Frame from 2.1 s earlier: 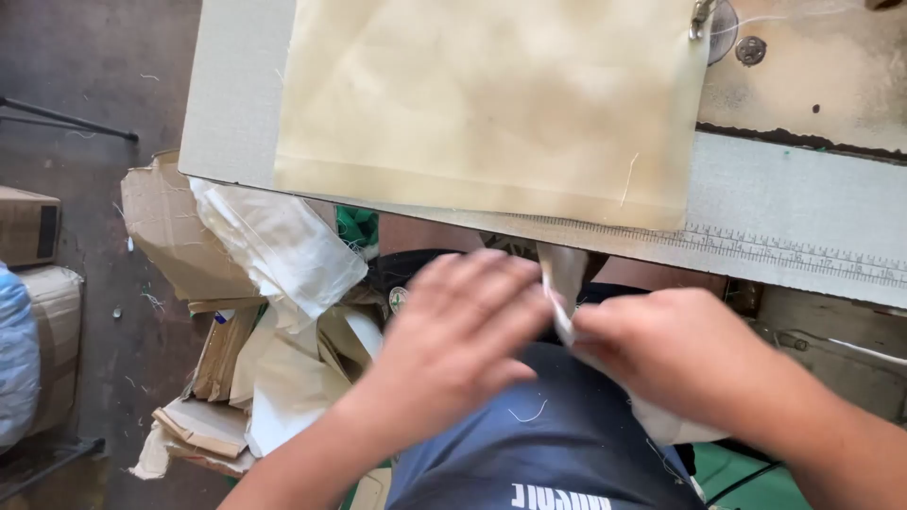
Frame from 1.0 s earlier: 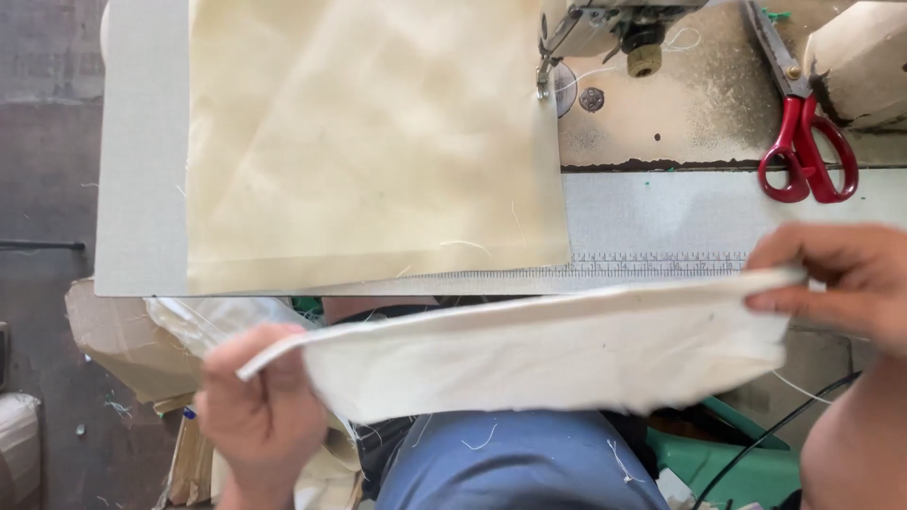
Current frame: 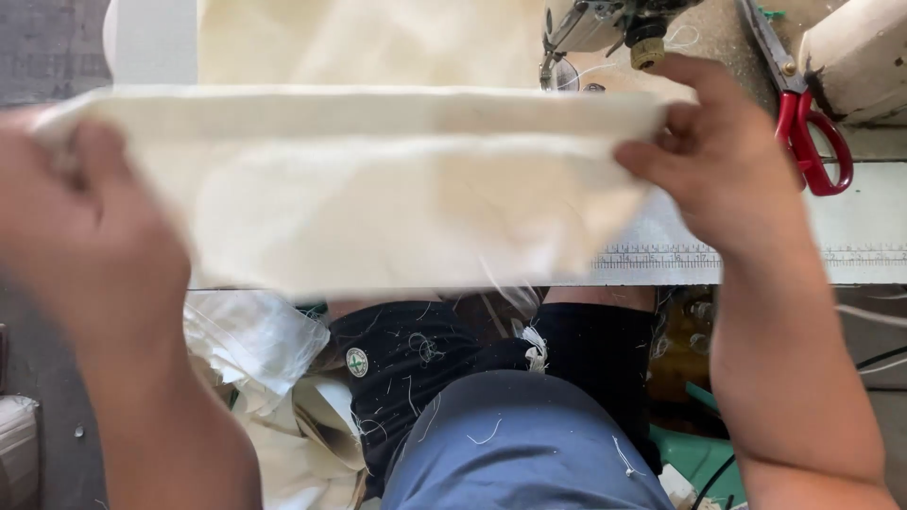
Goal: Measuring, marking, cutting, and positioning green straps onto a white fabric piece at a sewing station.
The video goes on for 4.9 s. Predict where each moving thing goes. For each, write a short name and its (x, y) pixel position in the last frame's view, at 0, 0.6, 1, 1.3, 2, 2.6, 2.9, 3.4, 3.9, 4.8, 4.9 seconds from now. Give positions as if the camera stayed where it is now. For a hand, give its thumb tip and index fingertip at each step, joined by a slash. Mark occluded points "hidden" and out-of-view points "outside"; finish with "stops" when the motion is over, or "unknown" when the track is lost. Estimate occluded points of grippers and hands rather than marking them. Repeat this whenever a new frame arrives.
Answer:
white hemmed fabric strip: (383, 184) (352, 174) (351, 181) (358, 193) (369, 191) (386, 196) (371, 192) (375, 193) (375, 195) (356, 184) (356, 186)
left hand: (85, 126)/(85, 133) (161, 147)/(131, 118) (182, 173)/(139, 118) (201, 188)/(156, 129) (209, 179)/(151, 125) (191, 180)/(150, 132) (199, 177)/(146, 130) (202, 179)/(152, 134) (199, 183)/(152, 135) (519, 130)/(504, 121) (517, 129)/(499, 126)
right hand: (623, 151)/(652, 72) (548, 198)/(533, 181) (558, 214)/(553, 217) (575, 225)/(561, 234) (555, 236)/(557, 228) (557, 237)/(554, 232) (565, 234)/(564, 234) (593, 243)/(561, 240) (570, 238)/(565, 238) (579, 244)/(563, 239) (577, 245)/(562, 238)

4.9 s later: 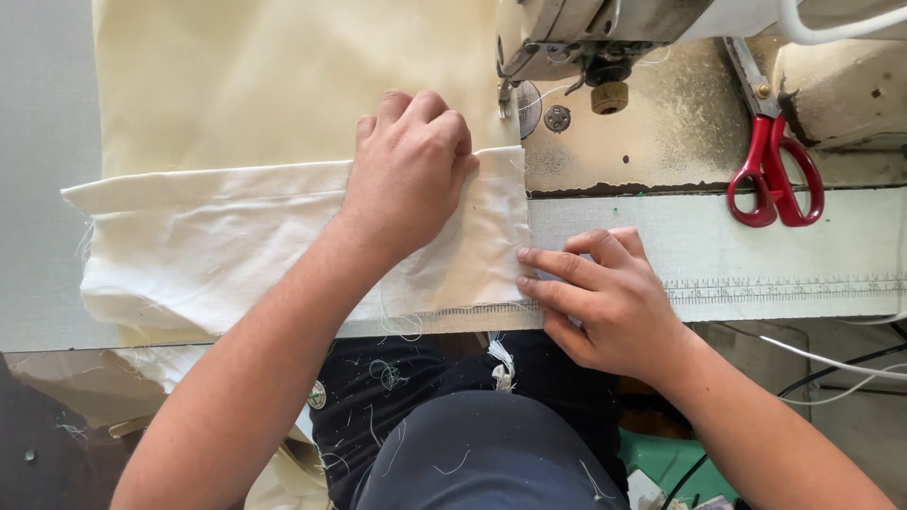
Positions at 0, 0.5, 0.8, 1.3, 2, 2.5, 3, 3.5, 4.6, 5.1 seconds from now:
white hemmed fabric strip: (291, 234) (299, 236) (297, 216) (292, 193) (291, 181) (284, 179) (291, 179) (284, 177) (267, 39) (267, 40)
cream fabric bag with green handle: (298, 85) (298, 85) (302, 56) (297, 23) (296, 19) (293, 37) (296, 52) (291, 37) outside outside
left hand: (474, 160)/(455, 156) (497, 188)/(494, 163) (499, 202)/(503, 140) (500, 200)/(497, 141) (501, 191)/(502, 119) (485, 203)/(497, 145) (503, 226)/(496, 144) (498, 230)/(489, 142) (498, 89)/outside (481, 30)/outside
right hand: (539, 294)/(523, 287) (518, 268)/(512, 257) (505, 254)/(514, 253) (499, 238)/(504, 224) (500, 223)/(503, 218) (534, 123)/(530, 91) (552, 246)/(515, 233) (535, 256)/(511, 236) unknown

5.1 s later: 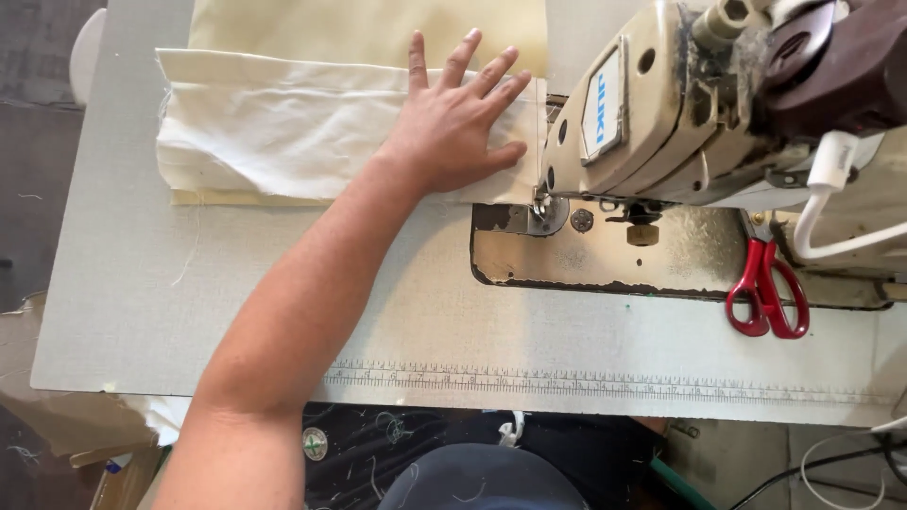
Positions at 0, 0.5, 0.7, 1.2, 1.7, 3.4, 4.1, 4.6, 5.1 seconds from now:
white hemmed fabric strip: (340, 130) (171, 204) (212, 345) (371, 359) (353, 418) (343, 301) (425, 264) (434, 321) (440, 333)
cream fabric bag with green handle: (361, 31) (155, 56) (149, 218) (155, 301) (138, 299) (219, 467) (359, 371) (393, 434) (393, 433)
red-handled scissors: (761, 252) (761, 252) (758, 260) (712, 331) (522, 386) (778, 267) stops
left hand: (529, 146)/(531, 72) (360, 97)/(300, 36) (404, 245)/(336, 176) (383, 296)/(306, 231) (388, 372)/(328, 276) (71, 36)/(54, 12) (278, 171)/(253, 164) (272, 231)/(255, 237) (275, 224)/(261, 224)

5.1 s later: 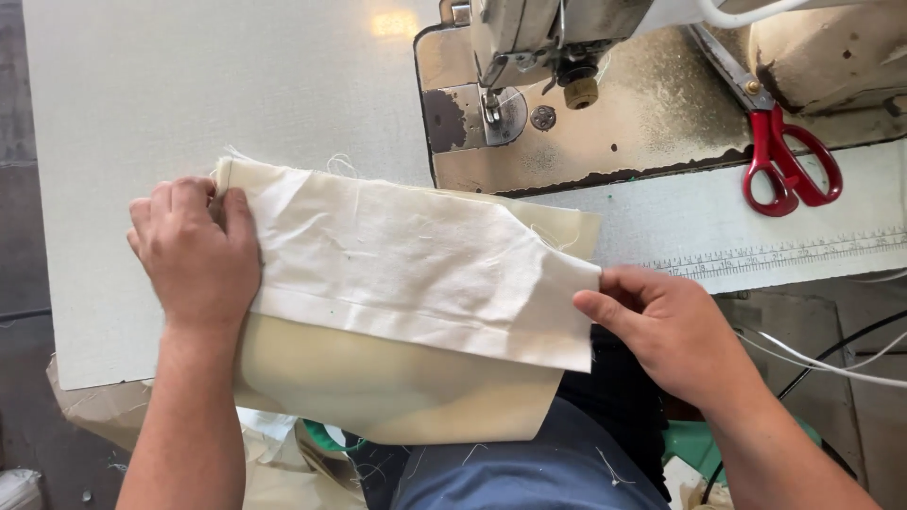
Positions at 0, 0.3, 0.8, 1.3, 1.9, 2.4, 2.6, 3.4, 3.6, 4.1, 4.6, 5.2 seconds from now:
white hemmed fabric strip: (411, 266) (411, 264) (409, 263) (412, 260) (344, 253) (326, 251) (327, 251) (328, 247) (324, 246) (315, 219) (318, 204) (310, 177)
cream fabric bag with green handle: (397, 375) (398, 377) (401, 363) (404, 359) (345, 362) (379, 370) (383, 372) (388, 361) (382, 360) (378, 331) (382, 321) (365, 311)
left hand: (229, 196)/(216, 200) (228, 180)/(215, 205) (222, 190)/(213, 198) (224, 186)/(208, 195) (274, 191)/(242, 156) (498, 274)/(469, 226) (497, 279)/(494, 223) (496, 270)/(478, 218) (496, 274)/(477, 218) (494, 243)/(472, 170) (496, 225)/(468, 153) (491, 205)/(463, 123)
right hand: (582, 299)/(579, 311) (593, 229)/(613, 201) (578, 236)/(600, 216) (576, 231)/(591, 203) (499, 249)/(515, 207) (514, 254)/(517, 175) (571, 241)/(575, 188) (535, 208)/(546, 208) (519, 223)/(525, 212) (496, 208)/(493, 157) (495, 184)/(491, 138) (547, 226)/(523, 180)

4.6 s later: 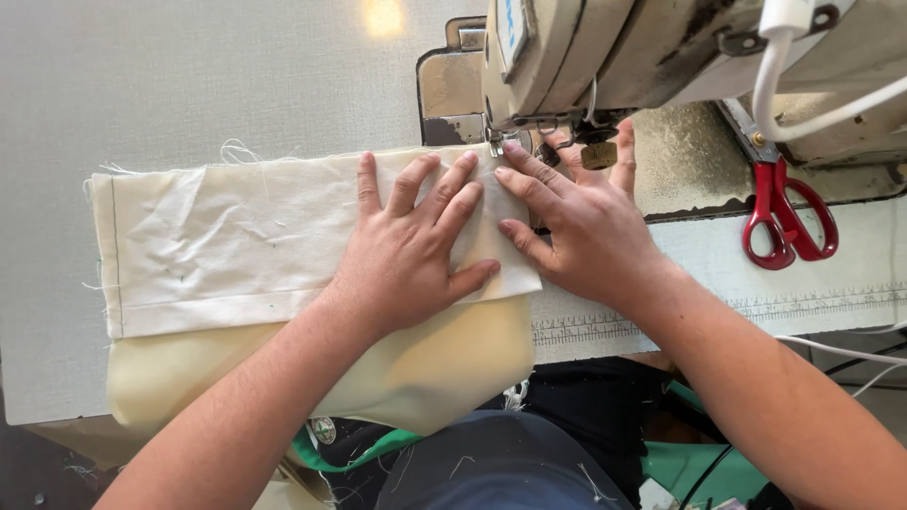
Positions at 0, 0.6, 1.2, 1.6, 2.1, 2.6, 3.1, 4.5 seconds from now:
white hemmed fabric strip: (312, 238) (304, 208) (299, 213) (288, 211) (316, 212) (312, 210) (306, 205) (286, 84)
cream fabric bag with green handle: (376, 366) (357, 352) (360, 357) (347, 369) (344, 357) (364, 371) (361, 357) (363, 272)
left hand: (500, 268)/(475, 190) (495, 246)/(470, 157) (497, 255)/(470, 155) (486, 246)/(469, 139) (211, 174)/(137, 120) (503, 256)/(486, 169) (502, 263)/(484, 168) (507, 173)/(488, 81)
right hand: (501, 224)/(499, 175) (554, 274)/(532, 225) (503, 343)/(512, 305) (506, 343)/(503, 288) (506, 343)/(501, 280) (512, 354)/(515, 295) (506, 354)/(510, 306) unknown

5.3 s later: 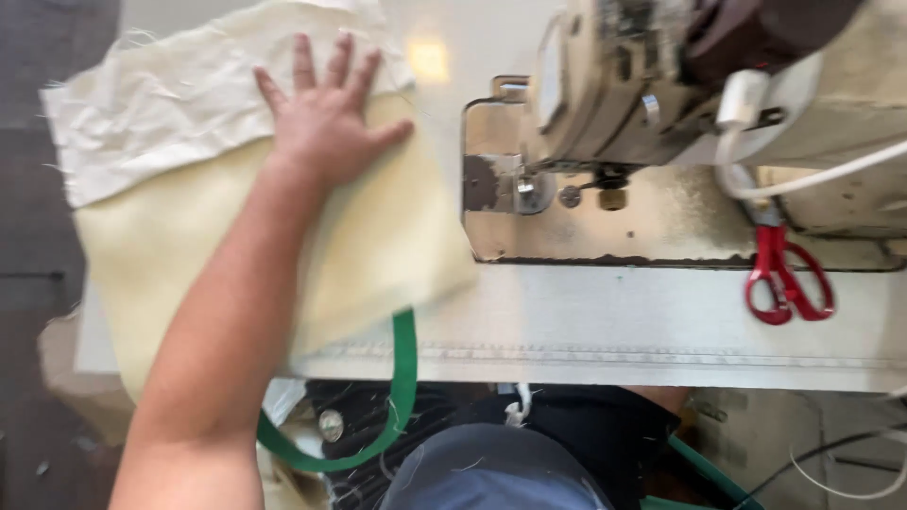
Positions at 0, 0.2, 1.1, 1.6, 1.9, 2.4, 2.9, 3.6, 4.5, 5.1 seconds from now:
white hemmed fabric strip: (227, 99) (240, 212) (268, 317) (270, 311) (270, 311) (286, 349) (287, 343) (284, 338) (301, 284) (310, 269)
cream fabric bag with green handle: (340, 241) (341, 361) (383, 425) (380, 407) (377, 408) (412, 439) (407, 425) (405, 422) (126, 236) (133, 236)
red-handled scissors: (771, 234) (771, 234) (623, 427) (520, 375) (523, 381) (498, 399) (489, 389) (483, 340) (598, 274) (692, 220)
left hand: (415, 131)/(378, 55) (437, 252)/(401, 169) (454, 300)/(416, 211) (451, 303)/(418, 209) (450, 309)/(419, 212) (461, 376)/(436, 268) (457, 379)/(430, 267) (457, 382)/(432, 269) (310, 223)/(278, 134) (323, 152)/(298, 94)

